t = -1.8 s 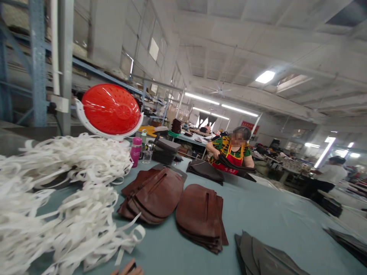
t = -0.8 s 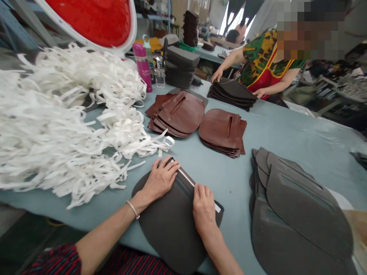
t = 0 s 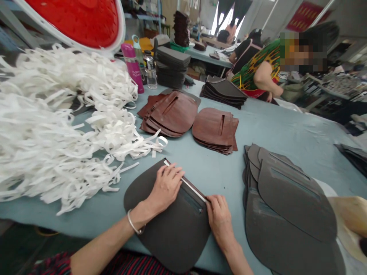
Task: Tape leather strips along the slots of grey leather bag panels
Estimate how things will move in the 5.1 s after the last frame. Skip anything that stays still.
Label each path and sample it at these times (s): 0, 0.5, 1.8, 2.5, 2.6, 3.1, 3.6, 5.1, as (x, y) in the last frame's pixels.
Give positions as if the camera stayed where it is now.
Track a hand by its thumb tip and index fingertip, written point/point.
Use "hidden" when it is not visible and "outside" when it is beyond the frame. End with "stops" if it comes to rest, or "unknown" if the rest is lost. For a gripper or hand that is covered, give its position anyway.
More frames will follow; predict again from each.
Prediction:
grey leather bag panel with slot: (171, 218) (164, 209) (147, 196) (142, 213) (142, 213) (164, 207) (178, 209) (194, 217)
left hand: (181, 182)/(186, 174) (196, 202)/(205, 195) (181, 197)/(180, 193) (87, 190)/(90, 173) (89, 191)/(92, 175) (83, 195)/(92, 174) (126, 181)/(127, 171) (111, 188)/(109, 166)
right hand: (209, 202)/(205, 200) (211, 203)/(206, 202) (180, 177)/(178, 177) (134, 174)/(134, 180) (149, 176)/(149, 182) (172, 176)/(175, 167) (175, 213)/(177, 212) (175, 179)/(178, 184)

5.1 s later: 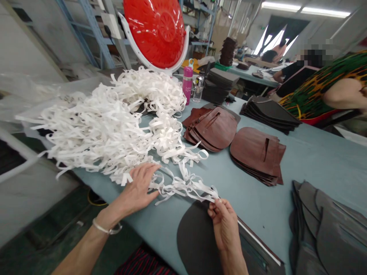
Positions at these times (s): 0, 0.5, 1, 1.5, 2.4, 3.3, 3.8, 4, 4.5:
white tape strip: (202, 191) (203, 205) (204, 201) (196, 183) (236, 181) (233, 243) (259, 265) outside (236, 268)
left hand: (157, 187)/(161, 167) (177, 179)/(182, 180) (163, 176)/(172, 163) (188, 183)/(193, 177) (152, 165)/(153, 160) (220, 220)/(226, 224) (207, 225)/(205, 228) (186, 180)/(184, 162) (208, 220)/(214, 220)
right hand: (217, 199)/(218, 205) (217, 214)/(220, 216) (240, 214)/(241, 210) (195, 190)/(201, 181) (242, 185)/(240, 188) (243, 234)/(228, 231) (287, 257)/(280, 264) outside (241, 260)/(238, 248)

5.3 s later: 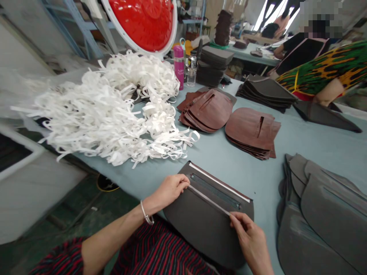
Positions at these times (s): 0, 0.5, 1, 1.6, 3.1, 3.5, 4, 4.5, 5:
grey leather bag panel with slot: (206, 216) (206, 216) (206, 216) (206, 216) (207, 214) (207, 213) (203, 206) (200, 205) (198, 208)
white tape strip: (209, 201) (214, 195) (215, 195) (214, 193) (219, 195) (216, 194) (212, 187) (212, 191) (209, 188)
left hand: (188, 182)/(190, 187) (188, 177)/(189, 180) (187, 177)/(189, 180) (189, 177)/(190, 177) (201, 194)/(211, 188) (187, 175)/(190, 161) (195, 177)/(198, 176) (193, 178)/(204, 171) (191, 177)/(198, 168)
right hand: (232, 215)/(230, 218) (239, 210)/(238, 216) (240, 208)/(238, 214) (240, 207)/(241, 217) (236, 211)/(230, 208) (217, 196)/(218, 190) (213, 184)/(213, 188) (217, 205)/(209, 192) (212, 193)/(209, 186)

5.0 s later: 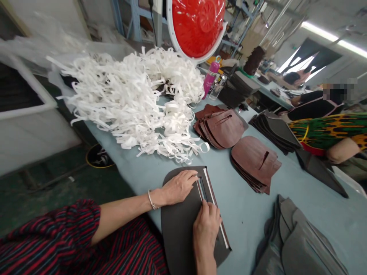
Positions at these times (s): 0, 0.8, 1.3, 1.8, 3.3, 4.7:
white tape strip: (204, 203) (205, 207) (206, 207) (208, 211) (207, 212) (205, 209)
right hand: (205, 209)/(203, 201) (203, 213)/(202, 201) (212, 257)/(211, 238) (217, 258)/(217, 250) (198, 196)/(198, 185) (206, 228)/(206, 214)

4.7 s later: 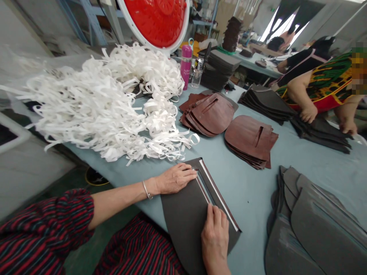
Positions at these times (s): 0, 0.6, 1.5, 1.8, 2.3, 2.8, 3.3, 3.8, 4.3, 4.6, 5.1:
grey leather bag panel with slot: (194, 215) (191, 216) (191, 216) (190, 215) (190, 215) (190, 211) (193, 190) (192, 217) stops
white tape strip: (206, 199) (204, 199) (201, 190) (199, 188) (200, 188) (193, 175) (193, 177) (213, 200) (296, 269) (221, 239) (212, 235)
left hand: (189, 180)/(198, 178) (187, 179)/(194, 174) (185, 179)/(192, 177) (184, 178)/(191, 176) (183, 177)/(189, 176) (183, 176)/(189, 175) (186, 178)/(191, 173) (182, 183)/(187, 179) (189, 198)/(193, 196) (208, 218)/(207, 217) (192, 205)/(191, 208)
right hand: (211, 217)/(208, 203) (209, 210)/(207, 212) (201, 182)/(199, 185) (201, 180)/(201, 183) (199, 175)/(198, 179) (196, 169)/(194, 170) (197, 175)/(197, 169) (242, 196)/(239, 202) (276, 249)/(272, 242) (204, 218)/(206, 216) (196, 212)/(195, 212)

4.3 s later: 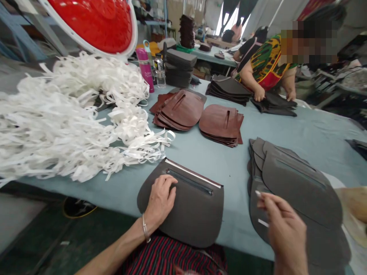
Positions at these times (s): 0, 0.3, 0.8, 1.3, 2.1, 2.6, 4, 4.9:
white tape strip: (263, 208) (208, 210) (201, 211) (184, 189) (188, 184) stops
left hand: (175, 189)/(178, 185) (193, 198)/(193, 198) (178, 193)/(179, 196) (164, 175)/(164, 178) (161, 173)/(163, 174) (162, 172)/(163, 174) (167, 187)/(176, 176) (178, 195)/(190, 185)
right hand: (248, 200)/(246, 197) (191, 199)/(193, 198) (184, 197)/(184, 198) (203, 198)/(205, 205) (207, 193)/(210, 199) (208, 192)/(210, 200) (213, 193)/(215, 200) (212, 196)/(213, 200)

